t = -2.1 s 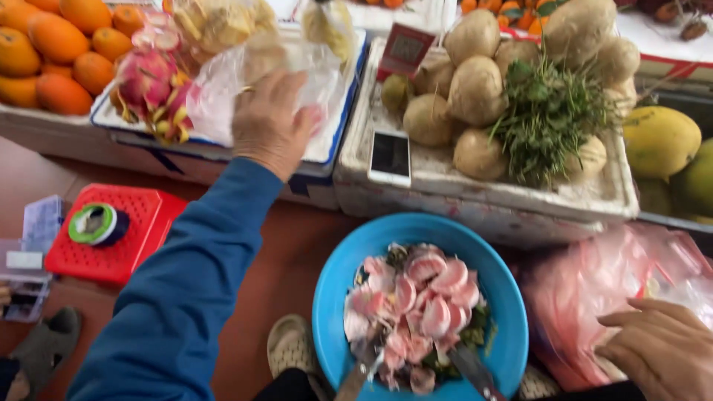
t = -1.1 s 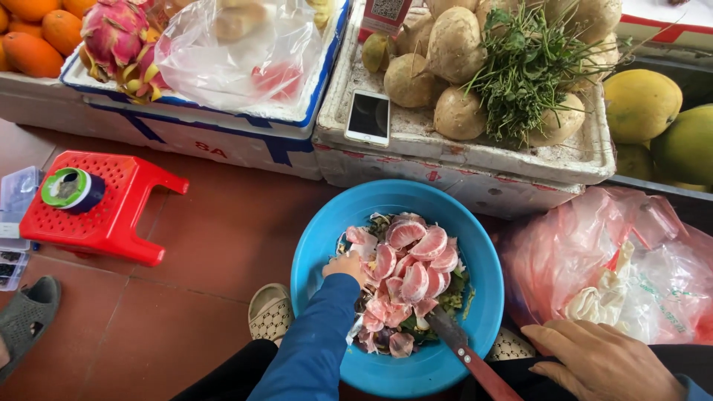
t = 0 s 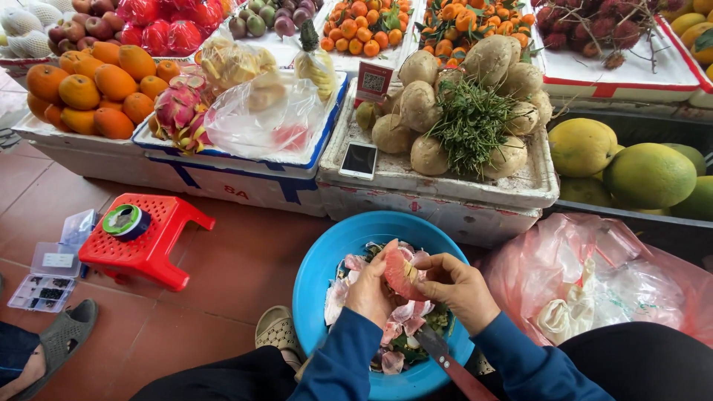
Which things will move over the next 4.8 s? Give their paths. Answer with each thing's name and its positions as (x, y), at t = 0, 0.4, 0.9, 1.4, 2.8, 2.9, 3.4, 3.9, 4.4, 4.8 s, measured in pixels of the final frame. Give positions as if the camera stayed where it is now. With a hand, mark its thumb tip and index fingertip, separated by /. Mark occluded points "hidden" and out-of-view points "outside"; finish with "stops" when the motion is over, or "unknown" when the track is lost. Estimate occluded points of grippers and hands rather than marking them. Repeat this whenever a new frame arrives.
left hand: (390, 268)/(397, 242) (396, 258)/(407, 260) (395, 255)/(405, 262) (391, 252)/(407, 258) (384, 248)/(394, 247) (381, 247)/(390, 246) (387, 244)/(393, 240) (384, 247)/(397, 252) (390, 248)/(406, 261) (392, 251)/(408, 266)
right hand: (417, 284)/(416, 269) (414, 274)/(418, 277) (416, 270)/(418, 271) (414, 274)/(414, 273) (412, 263)/(412, 265) (409, 266)/(409, 270) (396, 285)/(400, 288) (407, 266)/(410, 262) (408, 268)/(408, 268) (409, 270)/(409, 272)

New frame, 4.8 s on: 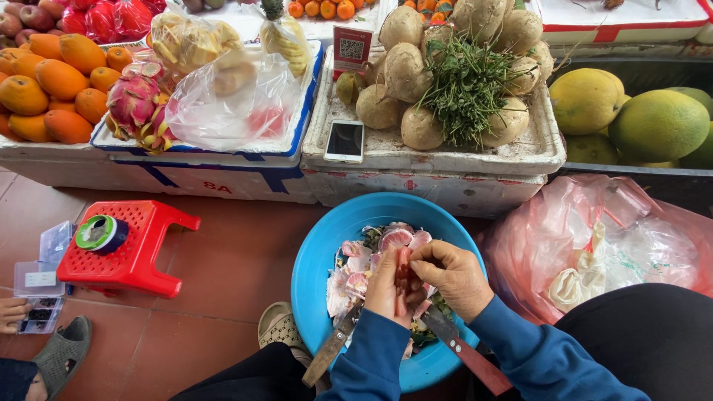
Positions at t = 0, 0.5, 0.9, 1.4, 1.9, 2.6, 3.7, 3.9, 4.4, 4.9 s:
pink pomelo segment: (403, 274) (388, 276) (388, 272) (298, 280) (273, 282) (308, 271) (319, 267) (317, 270) stops
left hand: (391, 245)/(410, 259) (376, 247)/(401, 248) (356, 251)/(381, 253) (255, 279)/(287, 253) (218, 295)/(260, 254) (265, 274)/(303, 240) (277, 270)/(309, 238) (278, 271)/(308, 240) (260, 278)/(297, 243) (275, 273)/(300, 240)
right hand: (411, 264)/(411, 266) (412, 269)/(410, 265) (395, 275)/(403, 269) (345, 334)/(342, 325) (342, 339)/(341, 339) (307, 260)/(304, 265) (323, 261)/(321, 261) (316, 262)/(317, 264) (335, 252)/(334, 251) (312, 264)/(311, 263)

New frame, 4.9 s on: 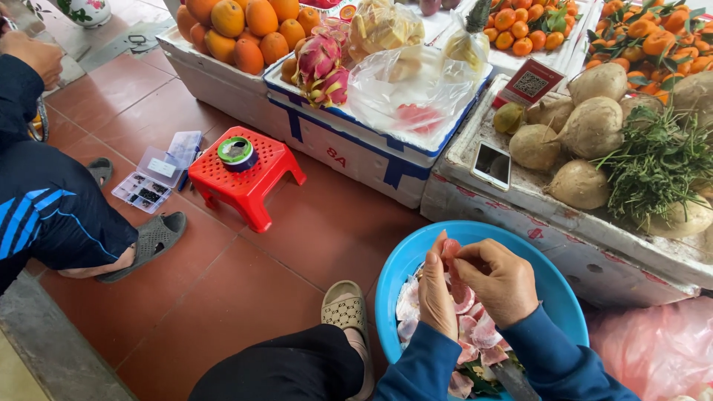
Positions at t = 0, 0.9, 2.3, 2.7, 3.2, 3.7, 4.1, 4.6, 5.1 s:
pink pomelo segment: (453, 267) (415, 264) (489, 266) (491, 270) (493, 268) (507, 275) (511, 276) (535, 287) (527, 273)
knife with brown wooden handle: hidden hidden (495, 325) (494, 325) (507, 337) (504, 330) (503, 309) (591, 298) (530, 334)
left hand: (427, 252)/(442, 234) (387, 244)/(411, 237) (468, 243)/(484, 245) (466, 248)/(479, 252) (470, 244)/(481, 246) (482, 254)/(491, 254) (498, 270)/(496, 258) (524, 256)/(525, 256) (505, 250)/(515, 244)
right hand: (456, 260)/(454, 259) (411, 376)/(414, 364) (526, 365)/(532, 316) (512, 360)/(530, 310) (541, 379)/(540, 328) (525, 369)/(538, 318) (527, 347)/(531, 298) (613, 331)/(596, 287) (554, 368)/(560, 311)

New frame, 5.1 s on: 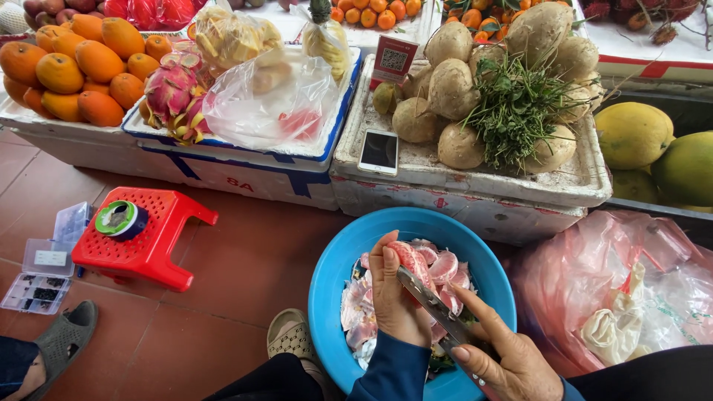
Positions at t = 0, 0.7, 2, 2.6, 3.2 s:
pink pomelo segment: (412, 266) (410, 266) (416, 270) (427, 276) (427, 273)
knife with brown wooden handle: (443, 315) (431, 306) (440, 316) (438, 308) (446, 304)
left hand: (384, 251)/(397, 238) (383, 255)/(387, 238) (389, 264)/(394, 241) (395, 269)/(389, 248) (409, 268)/(409, 247)
right hand: (459, 351)/(459, 287) (440, 334)/(437, 276) (456, 359)/(453, 291) (444, 345)/(450, 279) (463, 344)/(452, 285)

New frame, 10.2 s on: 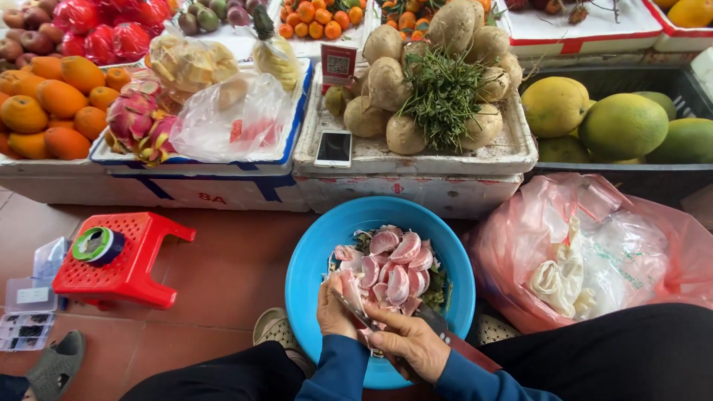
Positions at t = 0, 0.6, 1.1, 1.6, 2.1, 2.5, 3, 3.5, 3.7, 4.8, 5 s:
pink pomelo segment: (350, 290) (350, 304) (353, 308) (359, 317) (354, 321) (358, 325) (326, 313) (345, 303) (350, 303) (365, 286) (373, 289)
knife with brown wooden handle: (362, 320) (354, 324) (352, 328) (356, 315) (397, 331) (405, 311) (386, 344) (400, 349) stops
left hand: (335, 277)/(342, 278) (328, 303)/(339, 305) (329, 328)/(340, 327) (358, 296)/(368, 295) (350, 289)/(361, 288) (359, 299)/(369, 314) (315, 284)/(337, 302) (322, 278)/(336, 285) (328, 278)/(341, 285) (370, 296)/(358, 266) (376, 301)/(369, 267)
right hand: (372, 333)/(363, 304) (359, 338)/(362, 328) (354, 344)/(359, 295) (361, 335)/(364, 288) (381, 316)/(367, 299) (396, 294)/(385, 291) (381, 345)/(395, 337) (363, 313)/(365, 312) (362, 316)/(364, 314) (397, 294)/(393, 292) (385, 292)/(382, 281)

